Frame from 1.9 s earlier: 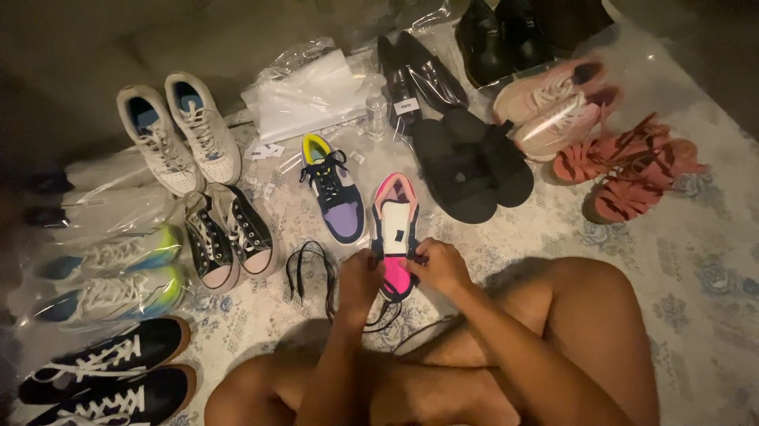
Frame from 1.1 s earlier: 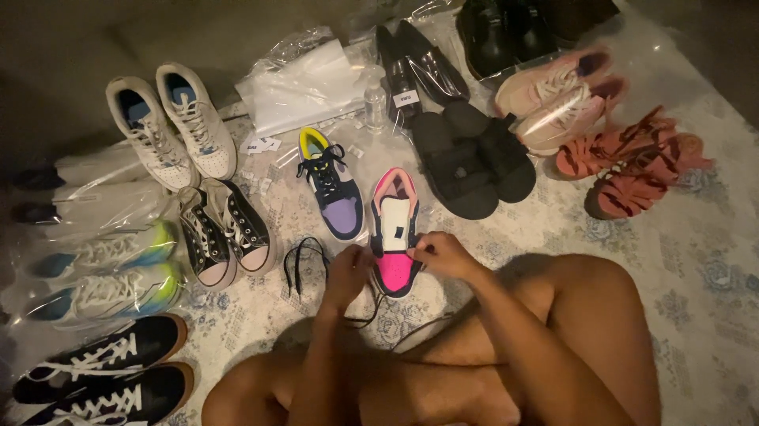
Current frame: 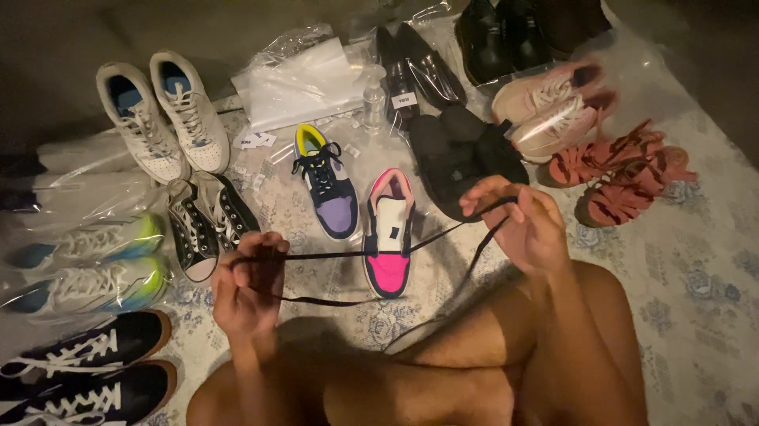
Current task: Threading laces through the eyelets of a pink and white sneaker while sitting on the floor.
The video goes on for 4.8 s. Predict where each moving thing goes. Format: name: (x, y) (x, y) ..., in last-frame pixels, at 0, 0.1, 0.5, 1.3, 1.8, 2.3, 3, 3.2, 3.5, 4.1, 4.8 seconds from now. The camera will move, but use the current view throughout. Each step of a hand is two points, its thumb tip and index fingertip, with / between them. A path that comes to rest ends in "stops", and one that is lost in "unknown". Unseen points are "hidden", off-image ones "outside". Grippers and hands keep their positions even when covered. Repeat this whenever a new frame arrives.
black shoelace: (387, 252) (386, 253) (385, 252) (386, 254) (409, 258) (394, 248) (367, 230) (368, 229) (366, 227) (375, 237) (375, 241)
left hand: (222, 271)/(242, 285) (203, 271)/(224, 286) (255, 247)/(280, 257) (339, 275)/(331, 258) (413, 263)/(413, 259) (382, 242)/(391, 239) (289, 225)/(296, 221) (287, 225)/(294, 222) (282, 224)/(290, 226) (307, 240)/(311, 250) (339, 246)/(348, 247)
right hand: (528, 187)/(526, 226) (540, 185)/(529, 219) (470, 193)/(458, 206) (432, 229)/(432, 252) (523, 223)/(503, 255) (444, 222)/(437, 247) (464, 225)/(476, 244) (473, 219)/(487, 240) (485, 210)/(500, 231) (483, 239)/(501, 242) (458, 263)/(477, 249)

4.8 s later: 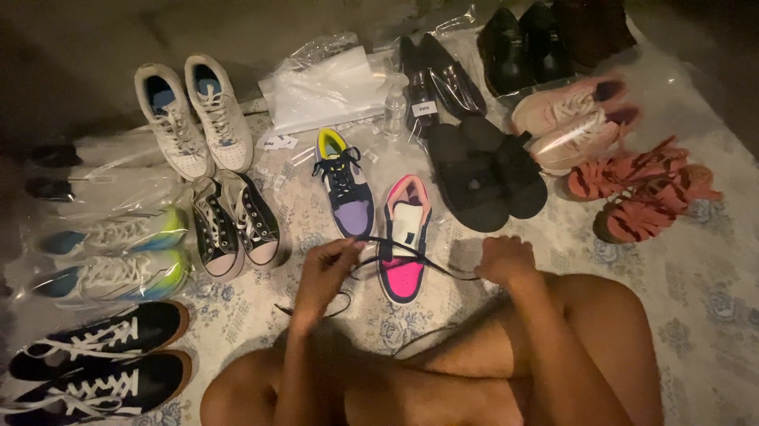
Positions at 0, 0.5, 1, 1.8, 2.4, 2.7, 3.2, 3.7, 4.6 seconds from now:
black shoelace: (391, 246) (392, 276) (392, 283) (391, 289) (397, 286) (412, 264) (416, 252) (412, 251) (402, 255)
left hand: (358, 248)/(366, 250) (367, 293)/(382, 290) (367, 301)/(372, 299) (378, 269)/(374, 276) (385, 272)/(394, 247) (407, 261)/(409, 253) (388, 257)/(387, 247) (322, 236)/(324, 235) (289, 245)/(288, 284)
right hand: (473, 273)/(492, 260) (416, 311)/(408, 275) (439, 289)/(440, 282) (414, 279)/(420, 285) (420, 267)/(418, 279) (438, 262)/(438, 275) (534, 254)/(531, 272) (499, 246)/(497, 263) (507, 238)/(501, 242)

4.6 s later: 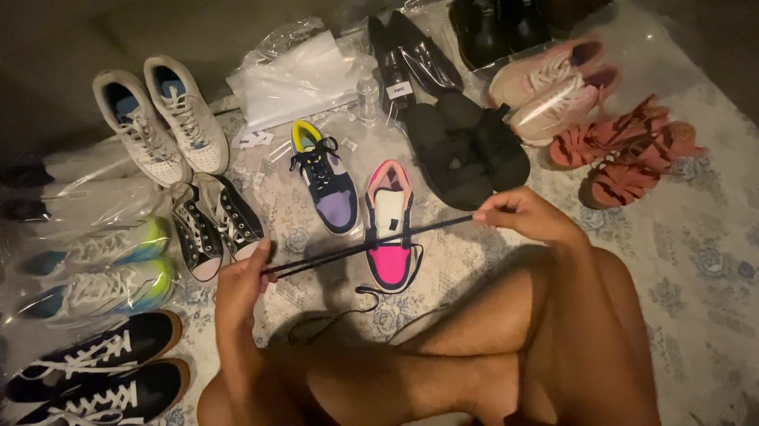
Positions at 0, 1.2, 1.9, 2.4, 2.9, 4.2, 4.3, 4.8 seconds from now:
black shoelace: (379, 243) (387, 254) (398, 249) (405, 250) (402, 249) (389, 246) (387, 242) (369, 241)
left hand: (264, 242)/(268, 281) (387, 242)/(390, 257) (393, 244)/(400, 241) (394, 251)/(404, 242) (394, 250)/(404, 241) (384, 237)/(374, 231) (375, 239)/(380, 243) (289, 232)/(294, 239)
right hand: (484, 217)/(478, 222) (402, 257)/(398, 226) (421, 239)/(416, 233) (424, 239)/(416, 233) (420, 241)/(415, 238) (404, 242)/(398, 230) (406, 242)/(400, 232) (404, 244)/(408, 239)

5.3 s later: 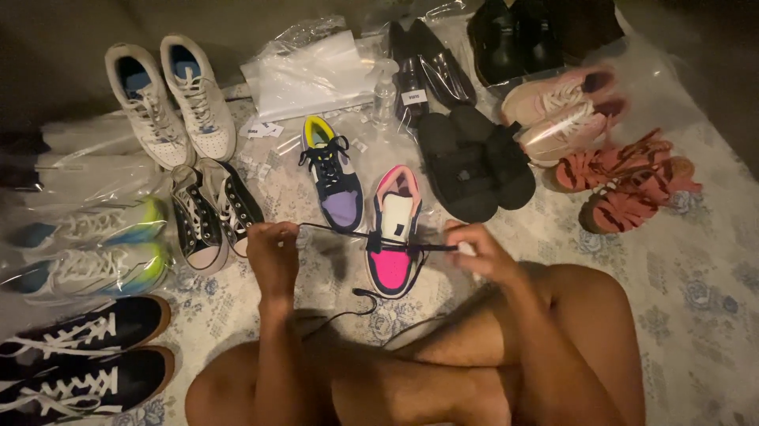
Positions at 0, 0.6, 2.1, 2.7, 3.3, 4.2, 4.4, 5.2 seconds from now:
black shoelace: (382, 243) (387, 245) (400, 247) (391, 247) (388, 250) (398, 250) (399, 250) (390, 248)
left hand: (291, 229)/(299, 232) (289, 249)/(291, 249) (383, 239)/(382, 242) (329, 245)/(316, 242) (267, 255)/(266, 257) (395, 247)/(388, 241) (396, 245)/(388, 245) (362, 234)/(360, 241)
right hand: (447, 261)/(456, 260) (477, 234)/(484, 246) (471, 247)/(477, 250) (441, 257)/(445, 250) (423, 258)/(427, 250) (426, 260)/(428, 251) (426, 259)/(427, 250) (418, 258)/(416, 250)

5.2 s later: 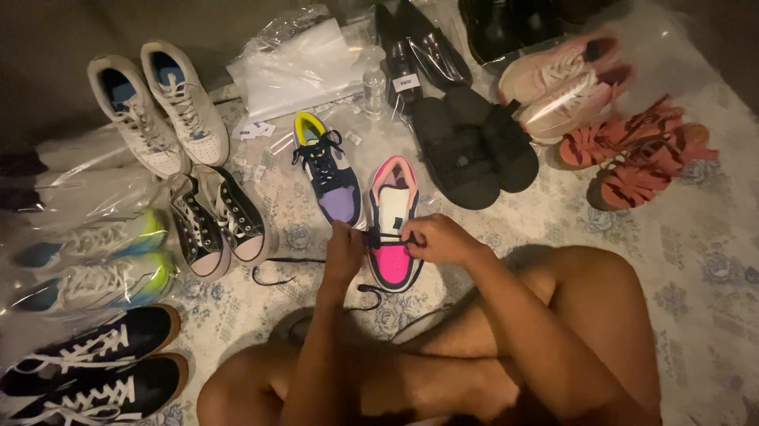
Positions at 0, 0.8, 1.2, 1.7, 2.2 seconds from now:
left hand: (355, 230)/(354, 237) (383, 231)/(376, 236) (386, 233)/(377, 241) (374, 232)/(376, 234) (364, 235)/(368, 234)
right hand: (412, 251)/(410, 242) (409, 243)/(407, 245) (407, 244)/(408, 244) (409, 238)/(403, 220) (409, 224)/(407, 214)

